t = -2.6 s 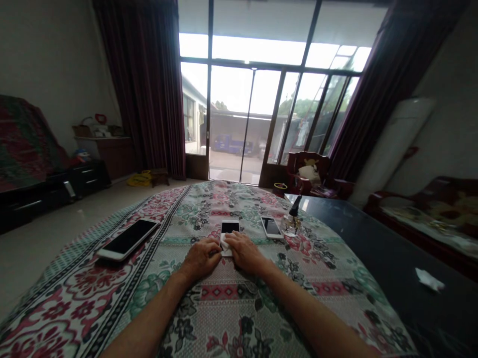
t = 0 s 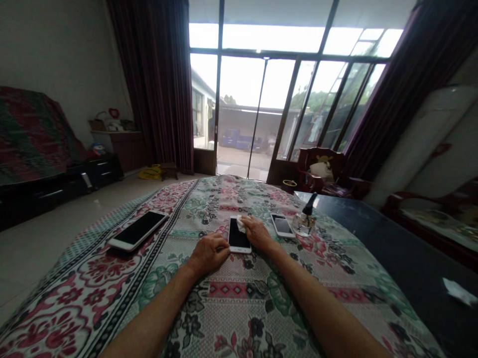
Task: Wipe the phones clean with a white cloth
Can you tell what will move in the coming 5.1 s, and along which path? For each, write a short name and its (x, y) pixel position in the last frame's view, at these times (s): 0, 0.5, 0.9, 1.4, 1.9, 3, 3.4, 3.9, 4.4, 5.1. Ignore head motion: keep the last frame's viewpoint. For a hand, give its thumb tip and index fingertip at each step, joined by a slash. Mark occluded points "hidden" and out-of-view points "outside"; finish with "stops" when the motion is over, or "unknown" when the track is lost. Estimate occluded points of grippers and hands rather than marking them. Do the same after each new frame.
white cloth: (240, 225) (241, 242) (240, 250) (235, 226) (234, 223) (231, 228) (233, 220) (232, 231) stops
right hand: (247, 226)/(236, 221) (248, 249)/(236, 242) (248, 257)/(235, 254) (241, 227)/(232, 227) (241, 230)/(231, 228) (236, 230)/(227, 230) (239, 222)/(230, 218) (240, 237)/(228, 232) (237, 234)/(228, 234) (237, 238)/(227, 237)

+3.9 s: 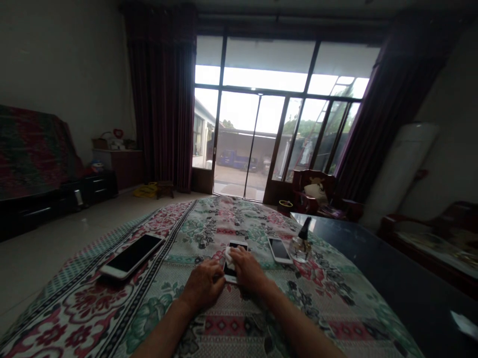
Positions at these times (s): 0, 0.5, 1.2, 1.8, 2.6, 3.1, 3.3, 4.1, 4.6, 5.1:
white cloth: (229, 257) (228, 256) (227, 259) (228, 272) (229, 271) (231, 262) (234, 255) (241, 247) (224, 257) (242, 246)
right hand: (237, 263)/(225, 257) (234, 259)/(225, 260) (234, 264)/(224, 262) (235, 276)/(223, 269) (236, 278)/(226, 267) (236, 273)/(228, 261) (239, 262)/(231, 253) (246, 251)/(239, 246) (228, 263)/(221, 259) (246, 250)/(239, 244)

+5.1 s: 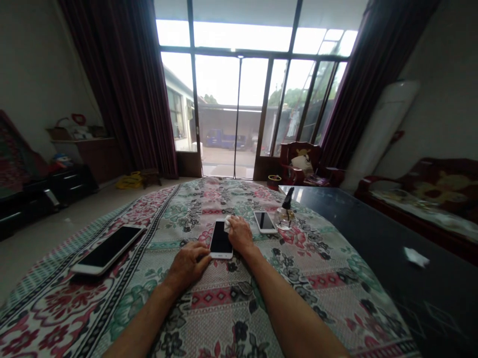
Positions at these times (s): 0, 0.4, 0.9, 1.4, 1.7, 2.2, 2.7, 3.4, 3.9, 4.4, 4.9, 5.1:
white cloth: (228, 224) (216, 221) (215, 228) (215, 245) (214, 246) (224, 233) (220, 250) (218, 223) (213, 247) (226, 230) (216, 249) (216, 258)
right hand: (232, 227)/(225, 223) (221, 224)/(215, 224) (221, 232)/(212, 231) (222, 247)/(213, 246) (220, 251)/(214, 253) (230, 237)/(222, 234) (227, 252)/(222, 256) (222, 224)/(218, 228) (219, 250)/(214, 256) (232, 232)/(223, 233) (224, 252)/(220, 254) (223, 258)/(217, 263)

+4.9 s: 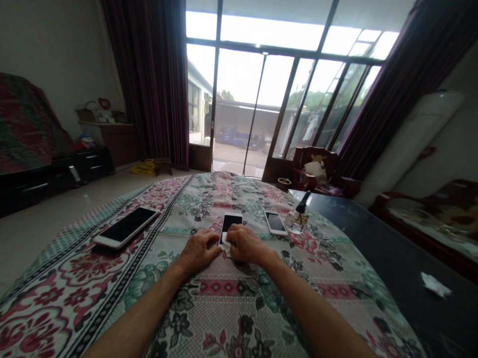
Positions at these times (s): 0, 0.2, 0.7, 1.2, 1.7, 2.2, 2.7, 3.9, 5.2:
white cloth: (226, 242) (225, 250) (231, 248) (237, 246) (229, 241) (235, 226) (225, 217) (228, 228) (228, 221)
right hand: (233, 245)/(229, 247) (232, 251)/(226, 255) (240, 247)/(232, 253) (248, 246)/(238, 252) (238, 242)/(231, 246) (240, 228)/(233, 230) (231, 223)/(224, 225) (235, 233)/(224, 232) (230, 220)/(226, 223)

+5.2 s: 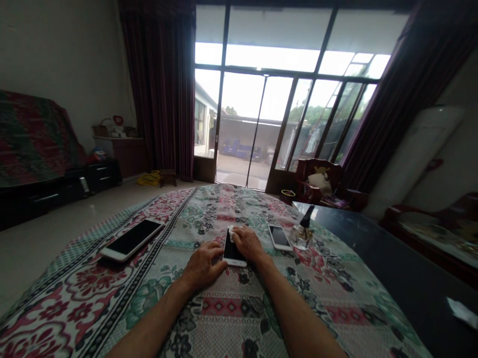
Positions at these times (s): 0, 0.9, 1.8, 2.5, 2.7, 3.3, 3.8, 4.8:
white cloth: (232, 235) (234, 231) (230, 245) (235, 233) (232, 232) (228, 250) (238, 236) (239, 233)
left hand: (225, 261)/(227, 255) (226, 262)/(227, 258) (226, 262)/(228, 258) (224, 259)/(228, 262) (224, 260)/(227, 264) (225, 262)/(226, 267) (224, 261)/(225, 266) (219, 255)/(221, 260)
right hand: (234, 234)/(229, 236) (236, 231)/(231, 233) (234, 246)/(227, 247) (237, 234)/(232, 232) (234, 237)/(231, 236) (235, 252)/(228, 253) (240, 236)/(235, 235) (241, 232)/(237, 231)

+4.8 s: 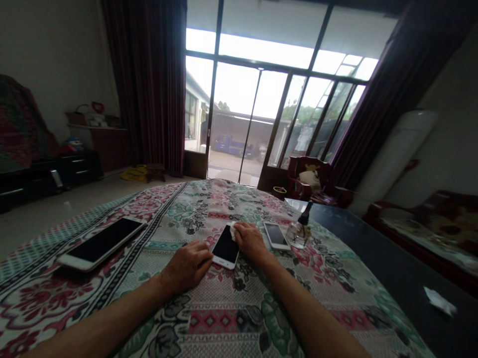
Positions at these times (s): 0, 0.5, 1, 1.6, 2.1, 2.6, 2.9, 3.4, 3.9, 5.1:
white cloth: (233, 232) (218, 247) (232, 234) (215, 253) (238, 225) (234, 237) (223, 254) (239, 232) (220, 264) (216, 249)
right hand: (235, 231)/(230, 229) (227, 252)/(217, 251) (236, 237)/(227, 235) (224, 258)/(217, 257) (242, 231)/(235, 229) (242, 242)/(236, 243) (233, 256)/(227, 260) (246, 239)/(238, 239) (234, 266)/(225, 272) (229, 258)/(214, 258)

